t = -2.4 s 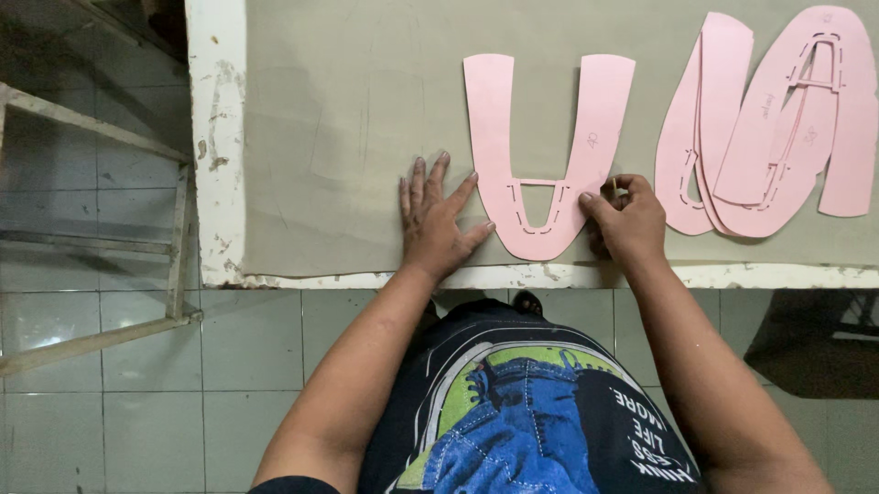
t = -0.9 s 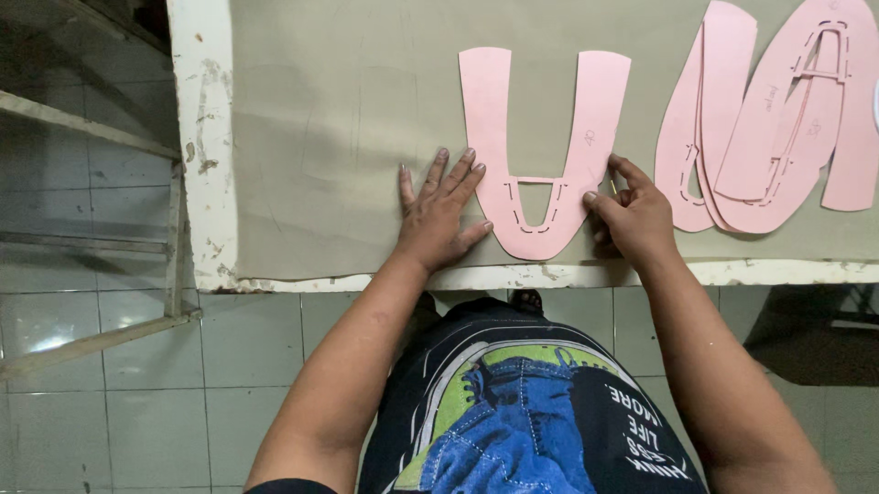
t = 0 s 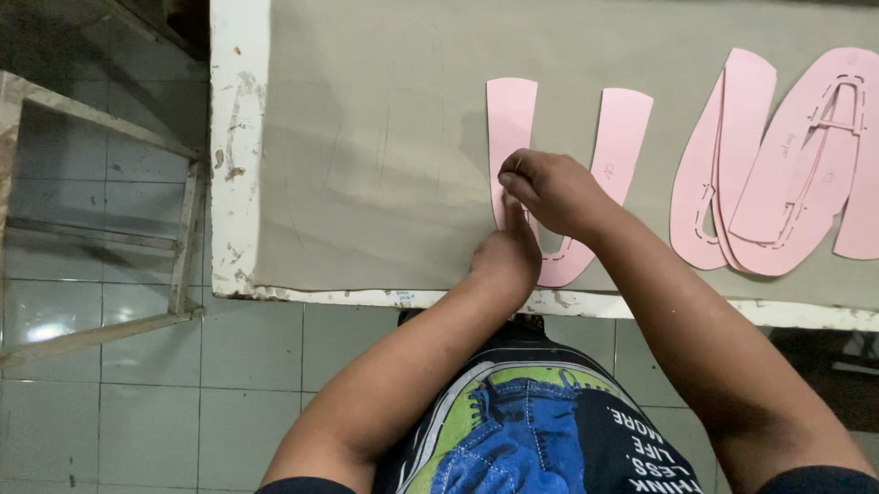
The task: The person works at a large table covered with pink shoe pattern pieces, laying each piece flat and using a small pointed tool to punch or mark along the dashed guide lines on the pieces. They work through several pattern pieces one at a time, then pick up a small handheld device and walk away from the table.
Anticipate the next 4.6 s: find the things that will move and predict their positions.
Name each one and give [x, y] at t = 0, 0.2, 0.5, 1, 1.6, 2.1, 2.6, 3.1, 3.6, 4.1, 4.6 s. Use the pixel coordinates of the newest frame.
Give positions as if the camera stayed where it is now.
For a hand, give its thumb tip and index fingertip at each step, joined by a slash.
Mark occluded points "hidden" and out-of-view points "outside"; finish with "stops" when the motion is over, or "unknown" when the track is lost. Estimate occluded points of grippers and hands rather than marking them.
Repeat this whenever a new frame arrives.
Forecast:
thin pointed marking tool: [520, 199] [496, 196] [497, 189] hidden hidden [500, 191] [503, 143] [504, 81] [519, 79] [519, 77] [557, 81]
left hand: [527, 233]/[502, 192] [527, 244]/[511, 203] [524, 232]/[513, 229] [517, 272]/[531, 248] [526, 252]/[528, 216] [536, 234]/[531, 224] [527, 214]/[516, 185] [524, 207]/[515, 167] [517, 190]/[514, 136] [521, 192]/[516, 138] [512, 218]/[517, 136]
right hand: [506, 179]/[508, 178] [493, 191]/[496, 189] [495, 195]/[498, 195] [652, 141]/[679, 94] [601, 121]/[606, 116] [496, 192]/[500, 190] [506, 144]/[508, 140] [507, 77]/[508, 75] [518, 76]/[519, 73] [517, 78]/[515, 72] [557, 77]/[558, 76]

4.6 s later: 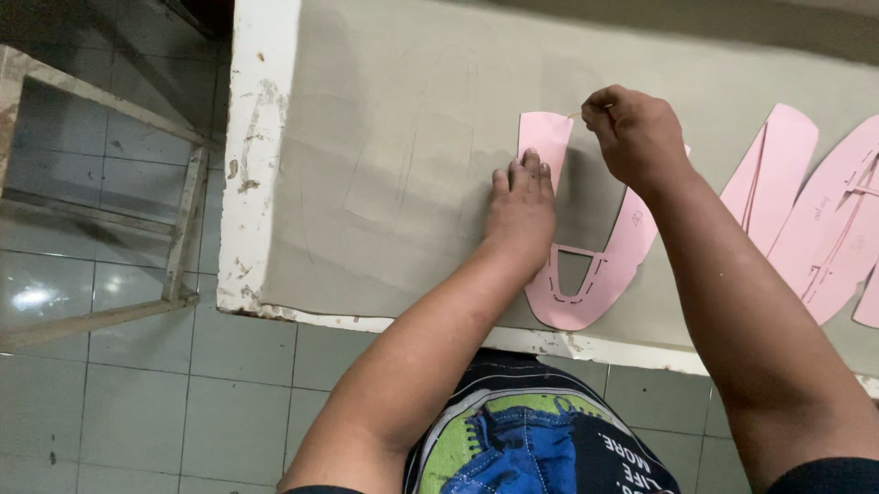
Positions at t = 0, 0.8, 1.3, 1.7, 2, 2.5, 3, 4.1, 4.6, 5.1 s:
thin pointed marking tool: [588, 111] [567, 237] [571, 243] [588, 251] [576, 272] [604, 252] hidden [647, 184] [652, 147] [660, 133]
left hand: [525, 243]/[540, 162] [520, 276]/[538, 163] [519, 266]/[534, 159] [517, 269]/[532, 160] [519, 267]/[532, 159] [516, 269]/[531, 157] [513, 244]/[530, 157] [528, 221]/[532, 170] [550, 262]/[615, 211] [545, 255]/[614, 211]
right hand: [588, 108]/[590, 106] [570, 239]/[572, 233] [579, 245]/[579, 240] [585, 250]/[585, 244] [575, 277]/[575, 270] [602, 256]/[607, 251] [571, 294]/[572, 288] [638, 185]/[637, 184] [639, 149]/[645, 148] [649, 124]/[648, 126]

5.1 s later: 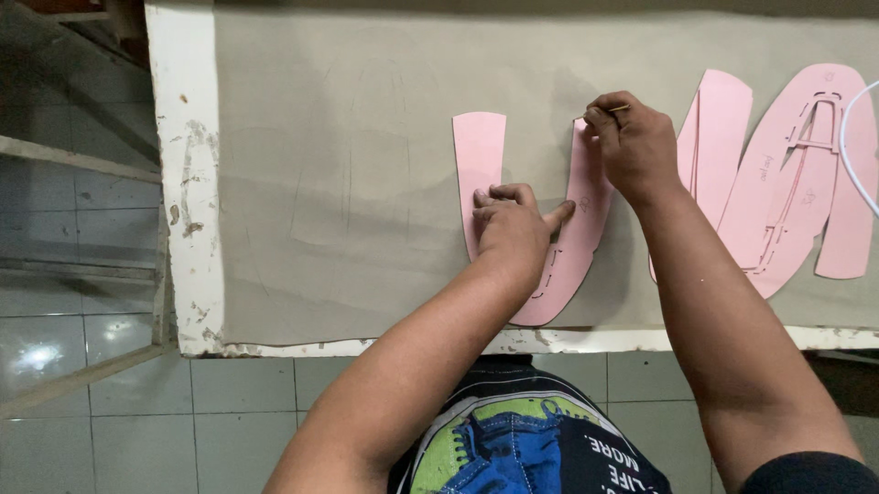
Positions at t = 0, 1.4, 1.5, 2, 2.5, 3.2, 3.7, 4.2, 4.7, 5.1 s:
thin pointed marking tool: [603, 114] [615, 211] [614, 211] [590, 270] [549, 321] [540, 326] hidden hidden hidden [517, 179]
left hand: [510, 251]/[572, 197] [510, 247]/[567, 195] [499, 247]/[564, 195] [497, 250]/[564, 196] [501, 242]/[553, 188] [496, 291]/[521, 184] [477, 227]/[493, 201] [481, 219]/[491, 217] [529, 280]/[531, 257] [505, 257]/[493, 220]
right hand: [590, 107]/[591, 108] [617, 212]/[621, 207] [617, 215]/[620, 207] [590, 281]/[592, 273] [554, 330]/[553, 317] [543, 337]/[539, 325] [505, 311]/[504, 301] [525, 323]/[526, 314] [488, 238]/[479, 233] [513, 189]/[511, 182]

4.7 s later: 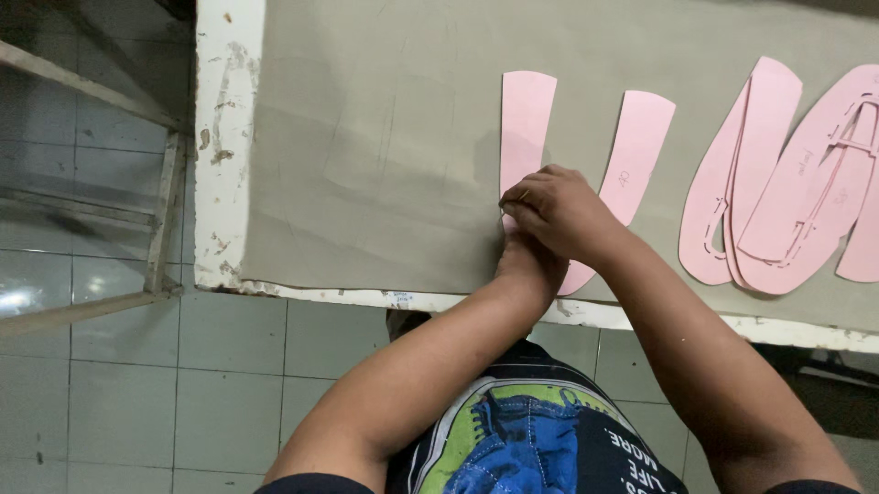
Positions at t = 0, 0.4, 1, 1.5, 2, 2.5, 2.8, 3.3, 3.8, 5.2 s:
thin pointed marking tool: hidden [553, 151] [548, 214] [548, 232] [552, 253] [563, 255] [568, 259] [592, 240] hidden hidden
left hand: [543, 261]/[546, 239] [525, 232]/[516, 195] [526, 264]/[515, 201] [529, 263]/[517, 196] [527, 263]/[516, 192] [529, 263]/[542, 204] [527, 263]/[542, 199] [528, 266]/[541, 201] [529, 268]/[541, 203] [529, 265]/[522, 196]
right hand: [515, 208]/[505, 203] [548, 160]/[546, 153] [548, 220]/[548, 211] [553, 233]/[554, 224] [556, 258]/[556, 250] [569, 261]/[569, 253] [573, 265]/[575, 258] [592, 244]/[595, 238] [578, 267]/[579, 259] [549, 238]/[553, 234]

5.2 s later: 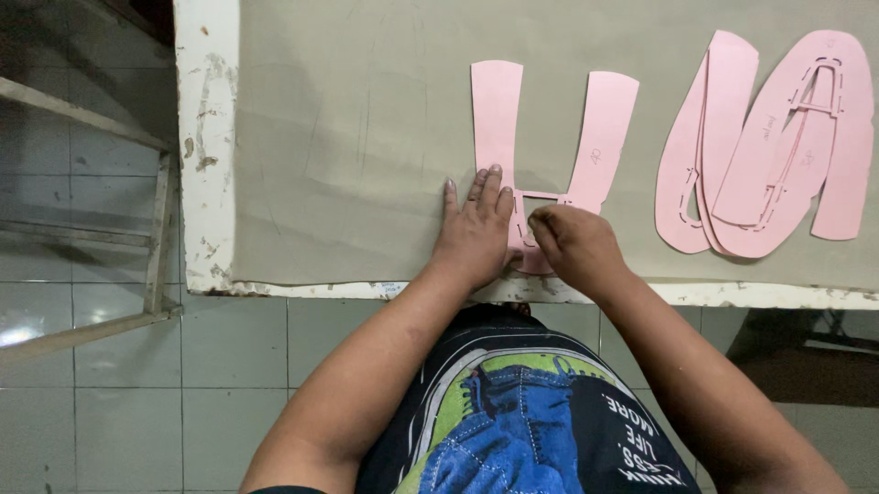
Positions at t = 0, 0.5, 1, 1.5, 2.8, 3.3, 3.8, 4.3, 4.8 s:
pink U-shaped shoe pattern piece: [541, 195] [541, 195] [541, 195] [541, 195] [541, 195] [528, 195] outside [618, 52] [613, 58]
thin pointed marking tool: hidden [534, 195] [601, 192] [587, 207] hidden hidden hidden [667, 155] [685, 160]
left hand: [517, 253]/[505, 186] [515, 248]/[498, 198] [517, 254]/[501, 192] [503, 263]/[500, 197] [565, 259]/[564, 238] unknown
right hand: [534, 224]/[537, 220] [530, 198]/[529, 193] [584, 189]/[579, 187] [571, 210]/[573, 204] [624, 153]/[640, 107] [594, 136]/[607, 97] [777, 111]/[760, 93] [649, 165]/[654, 151] [655, 170]/[661, 151]

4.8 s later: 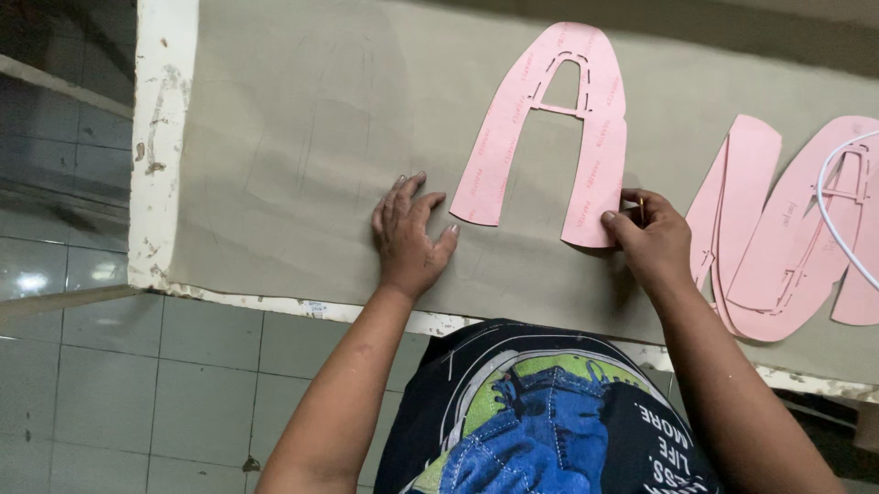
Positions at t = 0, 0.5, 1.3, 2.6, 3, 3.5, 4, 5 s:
left hand: [453, 232]/[442, 199] [465, 227]/[452, 197] [460, 226]/[452, 201] [429, 218]/[422, 196] [426, 225]/[424, 200] [461, 224]/[466, 201] [560, 223]/[527, 154] [591, 234]/[547, 173]
right hand: [610, 216]/[622, 197] [611, 214]/[624, 196] [607, 216]/[624, 198] [605, 221]/[621, 203] [606, 221]/[622, 203] [605, 221]/[621, 202] [600, 225]/[618, 206] [463, 213]/[461, 204]

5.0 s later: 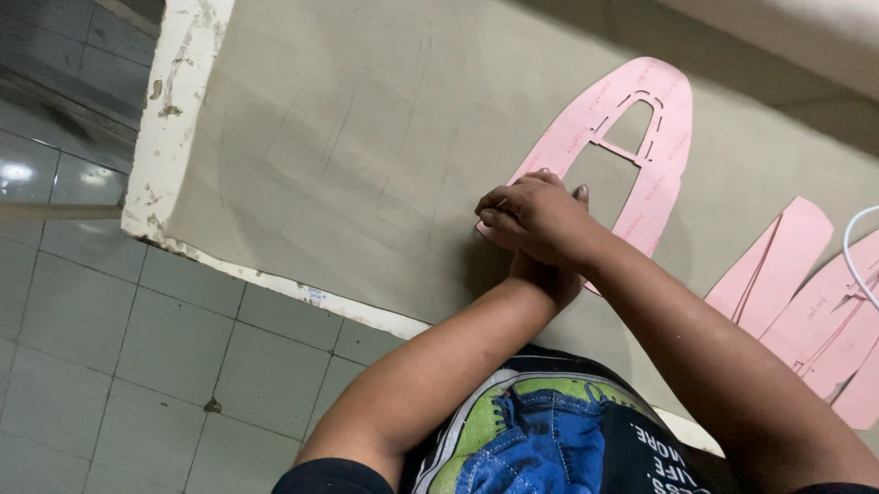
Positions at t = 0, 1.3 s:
left hand: [607, 271]/[578, 198] [601, 273]/[616, 183]
right hand: [485, 224]/[484, 212] [632, 54]/[639, 59]

